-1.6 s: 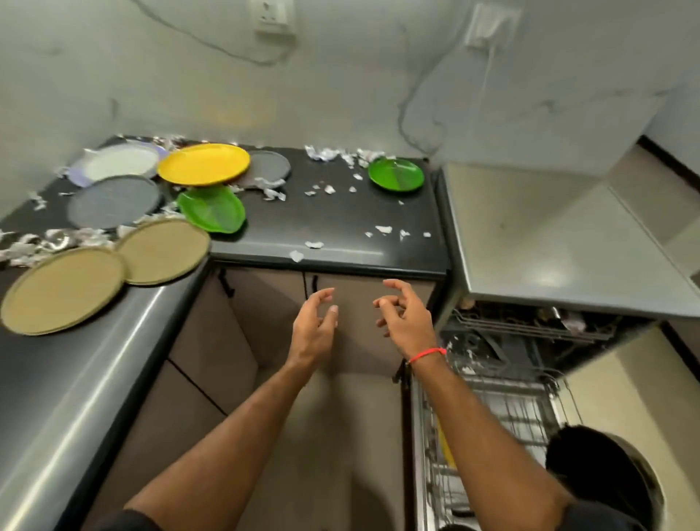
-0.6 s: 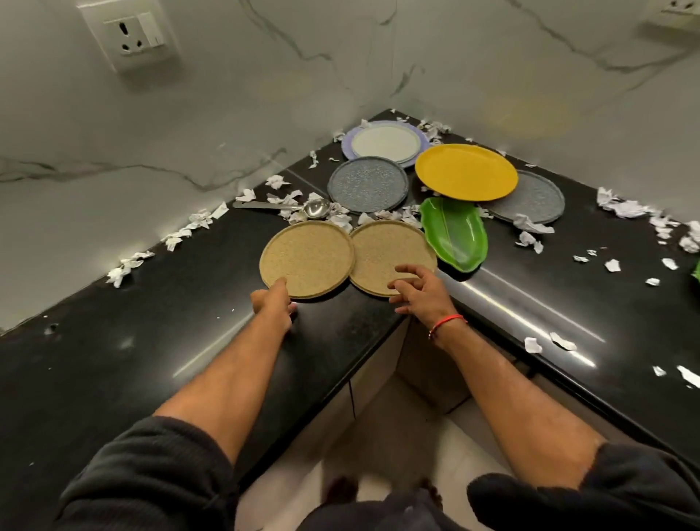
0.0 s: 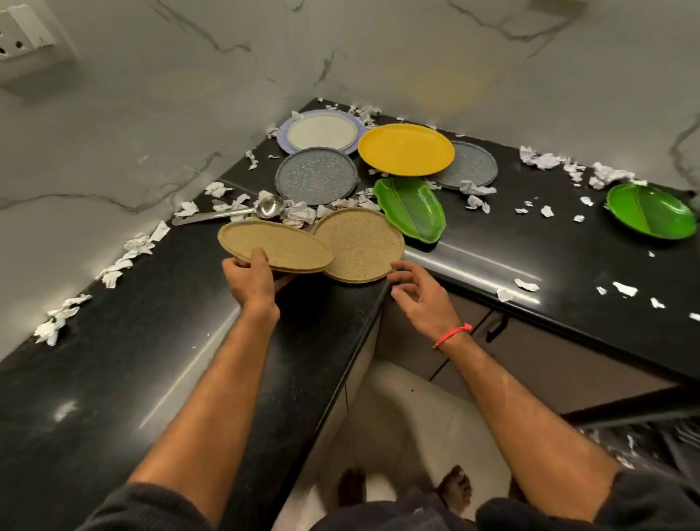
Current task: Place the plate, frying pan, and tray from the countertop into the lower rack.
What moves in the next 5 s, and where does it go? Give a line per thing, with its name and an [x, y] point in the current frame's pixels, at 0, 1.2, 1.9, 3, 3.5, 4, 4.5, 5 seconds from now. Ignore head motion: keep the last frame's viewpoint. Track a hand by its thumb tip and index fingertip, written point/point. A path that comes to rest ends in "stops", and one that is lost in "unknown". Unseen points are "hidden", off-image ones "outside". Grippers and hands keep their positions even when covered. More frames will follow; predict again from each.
tan round plate: [275, 246] outside [666, 494] [662, 511] stops
tan round plate: [359, 244] [359, 244] [359, 244] [359, 244] [359, 244] [359, 244] [356, 244] [412, 242]
left hand: [267, 254]/[257, 257] outside [656, 475]/[653, 464] [684, 493]/[689, 480] [687, 410]/[690, 386] [413, 274]/[403, 261] [331, 262]/[318, 272] [391, 219]/[383, 212]
right hand: [396, 296]/[394, 267] outside outside/[658, 504] outside outside [504, 304]/[500, 276] [407, 269]/[400, 243] [461, 290]/[448, 261]

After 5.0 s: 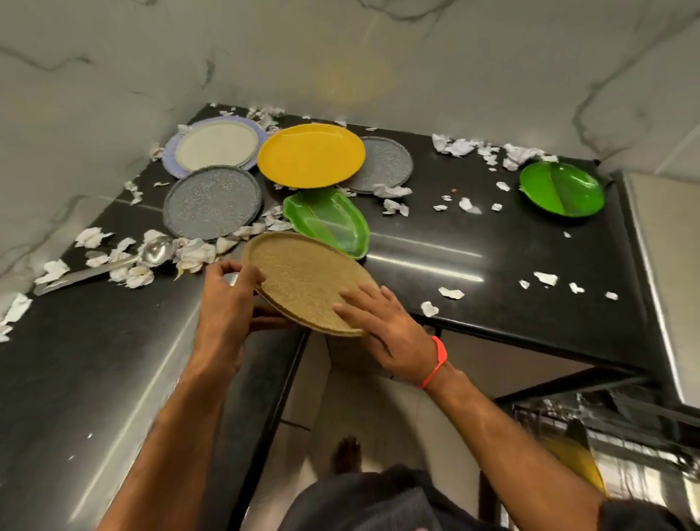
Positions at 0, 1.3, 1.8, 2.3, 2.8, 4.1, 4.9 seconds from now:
tan round plate: [311, 282] [627, 452] [598, 455] [593, 451] [611, 462] hidden hidden
left hand: [270, 271]/[262, 261] [648, 457]/[638, 428] [612, 451]/[608, 421] [603, 447]/[601, 427] [624, 458]/[626, 437] [376, 267]/[371, 255] [319, 242]/[308, 242]
right hand: [371, 331]/[352, 301] [641, 492]/[637, 469] [595, 497]/[602, 465] [590, 475]/[598, 456] [621, 503]/[629, 478] [445, 281]/[426, 256] [366, 280]/[358, 239]

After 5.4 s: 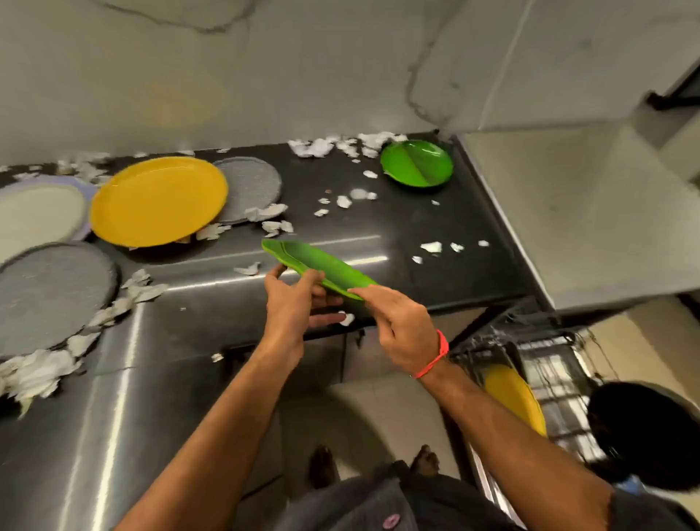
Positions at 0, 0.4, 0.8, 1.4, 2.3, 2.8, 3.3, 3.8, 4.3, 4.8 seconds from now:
green leaf-shaped tray: [319, 268] [537, 320] [629, 384] [527, 363] [532, 370] stops
yellow round plate: [159, 200] [159, 200] [159, 200] [159, 200] [159, 200] [159, 200] [159, 200] [159, 200] [145, 193] [153, 179]
left hand: [326, 270]/[299, 260] [551, 315]/[526, 275] [660, 388]/[637, 337] [537, 362]/[523, 341] [545, 364]/[537, 349] [531, 355]/[532, 353] [335, 307]/[339, 298] [183, 302]/[174, 295] [132, 239]/[126, 251] [157, 230]/[151, 222]
right hand: [388, 309]/[366, 288] [606, 401]/[595, 377] [672, 464]/[665, 429] [554, 403]/[549, 390] [559, 411]/[556, 390] [558, 386]/[543, 361] [403, 305]/[381, 284] [280, 264]/[262, 242] [228, 226]/[218, 201] [243, 202]/[252, 188]

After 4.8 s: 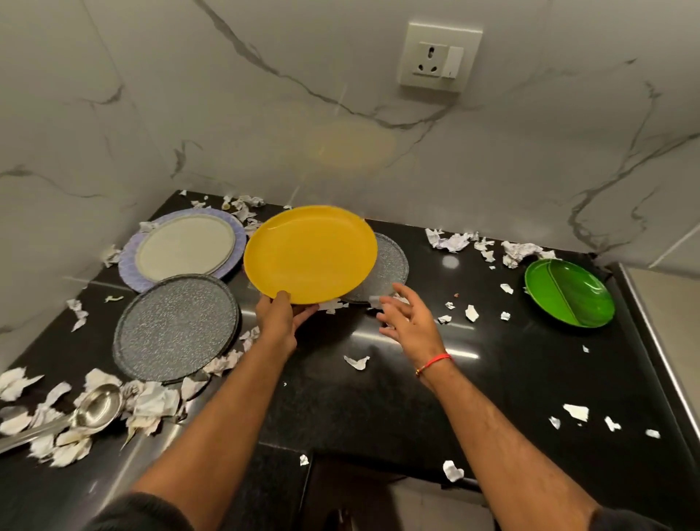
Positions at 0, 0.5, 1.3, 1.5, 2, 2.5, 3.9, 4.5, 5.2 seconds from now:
yellow round plate: [311, 254] [576, 371] outside outside outside outside outside stops
left hand: [294, 298]/[290, 287] [531, 432]/[504, 402] outside outside outside outside outside [554, 435]/[557, 403] [558, 340]/[555, 322]
right hand: [387, 304]/[397, 287] [642, 427]/[655, 402] outside outside outside outside outside [626, 411]/[620, 379] [591, 344]/[574, 331]

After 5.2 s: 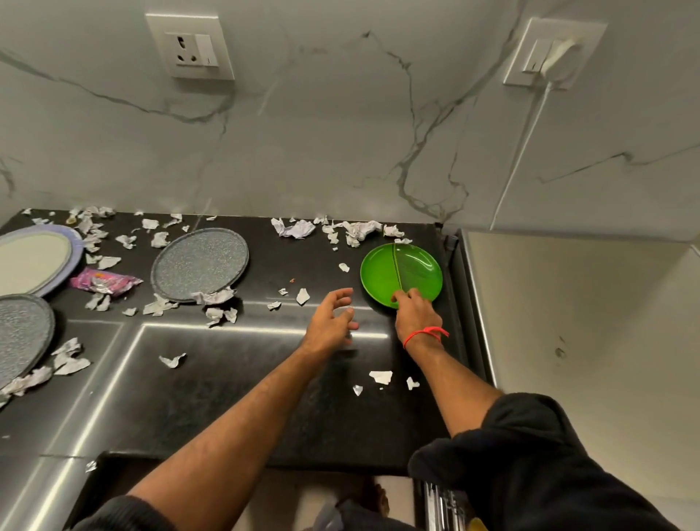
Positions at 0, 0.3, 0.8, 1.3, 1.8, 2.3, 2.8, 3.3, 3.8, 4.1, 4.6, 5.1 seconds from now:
green round plate: [400, 275] [395, 298] outside outside outside outside outside outside outside stops
left hand: [348, 312]/[351, 295] [346, 339]/[350, 319] [377, 476]/[407, 495] outside outside outside outside outside outside outside [269, 425]/[270, 393] [145, 354]/[144, 331]
right hand: [407, 311]/[396, 300] [410, 325]/[409, 319] outside outside outside outside outside outside outside outside [410, 450]/[405, 422] [260, 324]/[254, 303]

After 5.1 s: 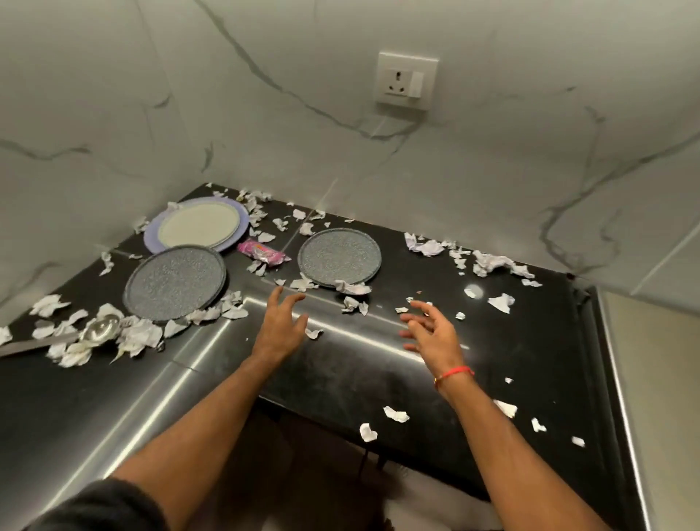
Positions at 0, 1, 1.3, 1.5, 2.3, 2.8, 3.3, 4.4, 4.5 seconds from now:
small grey speckled plate: [339, 257] [356, 250] [391, 282] [434, 315] outside outside outside outside outside
left hand: [302, 319]/[304, 300] [332, 251]/[330, 251] [365, 293]/[366, 287] [397, 316]/[395, 310] outside outside outside outside outside
right hand: [411, 322]/[410, 303] [395, 269]/[413, 271] [432, 295]/[453, 293] [486, 335]/[505, 321] outside outside outside outside outside

